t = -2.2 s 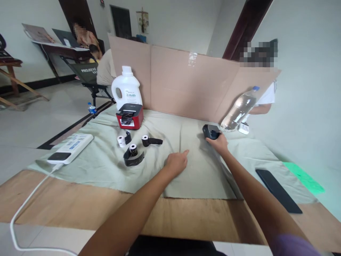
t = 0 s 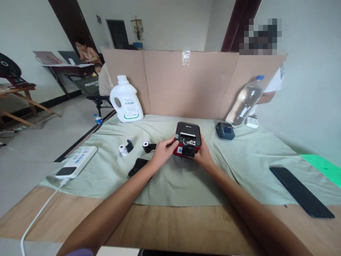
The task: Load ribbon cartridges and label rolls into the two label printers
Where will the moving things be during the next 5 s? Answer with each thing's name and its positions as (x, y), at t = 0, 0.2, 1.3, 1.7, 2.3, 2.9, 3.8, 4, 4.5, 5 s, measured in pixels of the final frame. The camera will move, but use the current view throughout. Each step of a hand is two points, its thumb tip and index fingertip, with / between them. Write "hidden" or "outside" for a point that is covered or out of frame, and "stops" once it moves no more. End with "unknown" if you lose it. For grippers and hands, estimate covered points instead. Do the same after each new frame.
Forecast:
left hand: (178, 142)/(178, 136) (176, 143)/(177, 138) (134, 148)/(134, 156) (156, 140)/(155, 138) (178, 141)/(180, 138) (180, 141)/(177, 134) (177, 141)/(176, 138) stops

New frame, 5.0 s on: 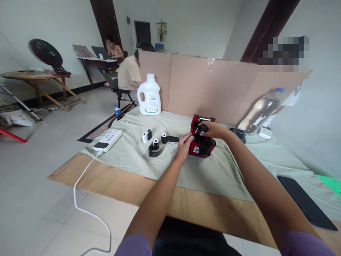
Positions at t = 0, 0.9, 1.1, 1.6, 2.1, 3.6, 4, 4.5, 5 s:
black ribbon roll with white core: (202, 129) (184, 114) (187, 116) (203, 119) (210, 116) (206, 120) (206, 121) (205, 122) (205, 124)
left hand: (193, 137)/(192, 134) (193, 136)/(192, 133) (193, 138)/(196, 141) (197, 127)/(193, 124) (204, 119)/(199, 124) (202, 126)/(202, 111) (202, 126)/(202, 113) (202, 127)/(202, 118) (204, 127)/(202, 121)
right hand: (202, 135)/(198, 126) (183, 116)/(187, 109) (187, 117)/(193, 109) (201, 121)/(205, 115) (209, 118)/(212, 113) (209, 114)/(207, 120) (210, 113)/(208, 120) (208, 113)/(206, 125) (205, 120)/(203, 124)

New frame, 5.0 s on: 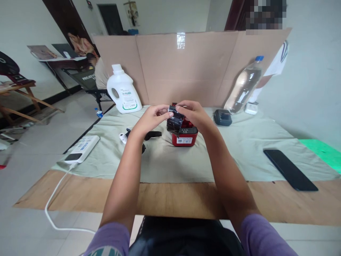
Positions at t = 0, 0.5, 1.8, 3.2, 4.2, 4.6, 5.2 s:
black ribbon roll with white core: (143, 148) (143, 148) (143, 148) (143, 148) (137, 145) (162, 128) (183, 117)
black ribbon roll with white core: (175, 112) (177, 111) (175, 114) (146, 114) (145, 126) stops
left hand: (175, 115)/(176, 108) (176, 117)/(176, 103) (174, 115)/(174, 108) (154, 113)/(147, 112) (139, 143)/(137, 140) (164, 127)/(159, 125) (171, 141)/(167, 124)
right hand: (175, 108)/(176, 112) (176, 102)/(180, 112) (175, 111)/(174, 118) (175, 111)/(175, 109) (186, 104)/(184, 103) (171, 122)/(169, 123) (183, 118)/(180, 115)

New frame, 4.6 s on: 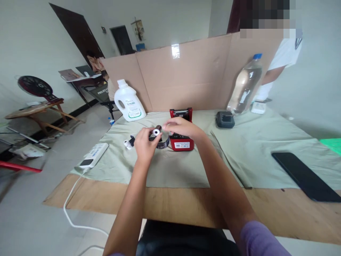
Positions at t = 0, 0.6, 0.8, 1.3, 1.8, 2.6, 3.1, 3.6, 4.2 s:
black ribbon roll with white core: (156, 134) (172, 123) (174, 127) (177, 136) (175, 138) hidden hidden hidden hidden
left hand: (160, 133)/(155, 131) (168, 145)/(163, 130) (174, 145)/(171, 133) (173, 148)/(178, 136) (172, 145)/(178, 137) (174, 143)/(173, 129) stops
right hand: (164, 128)/(163, 129) (178, 123)/(176, 120) (183, 123)/(180, 122) (181, 128)/(179, 126) (187, 111)/(188, 109) (188, 129)/(185, 121) stops

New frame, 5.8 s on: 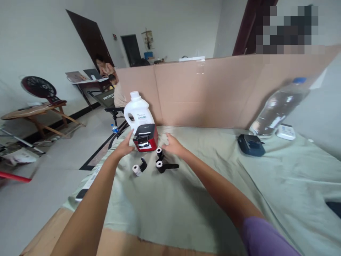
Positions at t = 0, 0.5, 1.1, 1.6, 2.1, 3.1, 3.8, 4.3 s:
small black label printer: (251, 145) (252, 144) (222, 157) (213, 166) stops
left hand: (138, 145)/(137, 131) (232, 195)/(234, 181) outside/(267, 226) (253, 244)/(243, 237) (201, 164)/(200, 153) (203, 164)/(205, 154) (204, 152)/(201, 161) (202, 152)/(202, 160)

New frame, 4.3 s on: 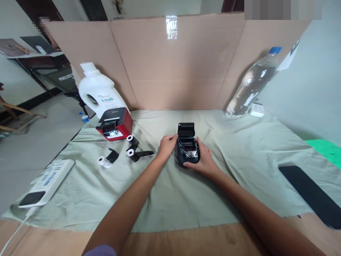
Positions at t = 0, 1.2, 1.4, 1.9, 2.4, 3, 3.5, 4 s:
thin black ribbon roll: (188, 144) (188, 144) (188, 144) (189, 144) (190, 142) (109, 162) (119, 168) (119, 168)
left hand: (178, 135)/(179, 143) (177, 139)/(182, 133) (177, 138)/(181, 133) (187, 141)/(190, 141) (184, 144)/(187, 143) (117, 166)/(110, 169) (105, 165)/(105, 157) (135, 138)/(132, 136)

